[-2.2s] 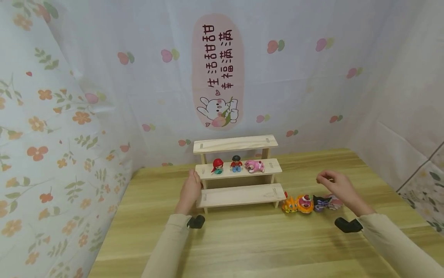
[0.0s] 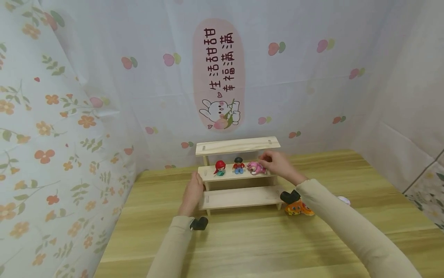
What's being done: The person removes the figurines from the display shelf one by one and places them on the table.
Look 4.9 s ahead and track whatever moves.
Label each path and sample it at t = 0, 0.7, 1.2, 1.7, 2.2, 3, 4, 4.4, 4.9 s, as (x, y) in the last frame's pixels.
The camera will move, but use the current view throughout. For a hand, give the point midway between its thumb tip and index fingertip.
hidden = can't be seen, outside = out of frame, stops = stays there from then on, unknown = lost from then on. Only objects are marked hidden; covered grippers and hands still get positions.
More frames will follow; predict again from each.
pink animal figurine: (257, 168) (258, 169) (263, 179) (271, 200) (275, 211) stops
right hand: (262, 163) (265, 166) (269, 176) (278, 197) (281, 209) (280, 212) (274, 203) (268, 193) (260, 183)

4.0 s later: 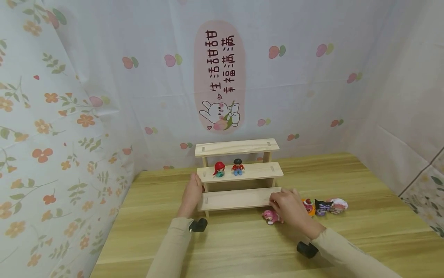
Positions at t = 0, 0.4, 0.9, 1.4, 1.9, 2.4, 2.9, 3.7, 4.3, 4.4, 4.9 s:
boy figurine in red top and blue trousers: (238, 168) (238, 168) (238, 168) (238, 168) (238, 168) (238, 168) (238, 167) (244, 175) (249, 193) (249, 196) (254, 211)
right hand: (273, 204) (267, 195) (259, 185) (251, 173) (244, 163) (237, 159) (236, 162) (242, 171) (246, 190) (247, 193) (251, 206)

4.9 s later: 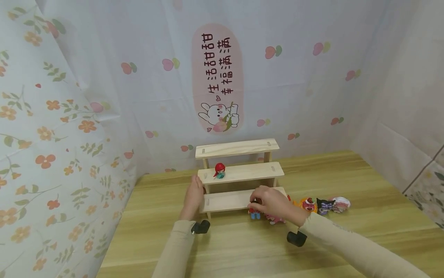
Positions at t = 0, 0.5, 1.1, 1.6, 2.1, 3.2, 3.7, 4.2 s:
right hand: (252, 207) (254, 212) (254, 212) (254, 212) (253, 210) (240, 190) (235, 179) (230, 170)

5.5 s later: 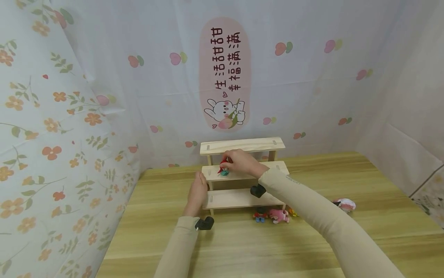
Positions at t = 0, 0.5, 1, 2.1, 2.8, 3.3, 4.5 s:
red-haired mermaid figurine: (224, 168) (225, 169) (225, 169) (229, 187) (242, 211) (245, 215) (245, 218)
right hand: (224, 165) (224, 167) (224, 167) (228, 187) (241, 212) (244, 218) (245, 217)

